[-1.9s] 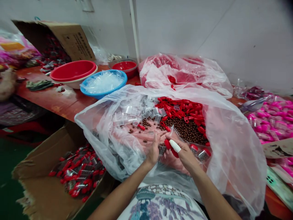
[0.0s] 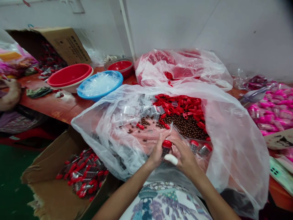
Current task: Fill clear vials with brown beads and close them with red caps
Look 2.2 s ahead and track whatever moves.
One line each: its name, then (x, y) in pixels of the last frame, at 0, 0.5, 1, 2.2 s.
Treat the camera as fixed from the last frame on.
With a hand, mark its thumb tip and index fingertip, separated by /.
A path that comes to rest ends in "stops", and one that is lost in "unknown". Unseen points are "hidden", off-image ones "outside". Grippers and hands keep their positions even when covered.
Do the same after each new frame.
clear vial with brown beads: (166, 151) (169, 155) (171, 158) (205, 155)
red cap: (167, 144) (169, 148) (172, 150) (204, 148)
right hand: (170, 154)/(169, 141) (173, 157)/(168, 144) (176, 163)/(172, 146) (166, 127)/(162, 121)

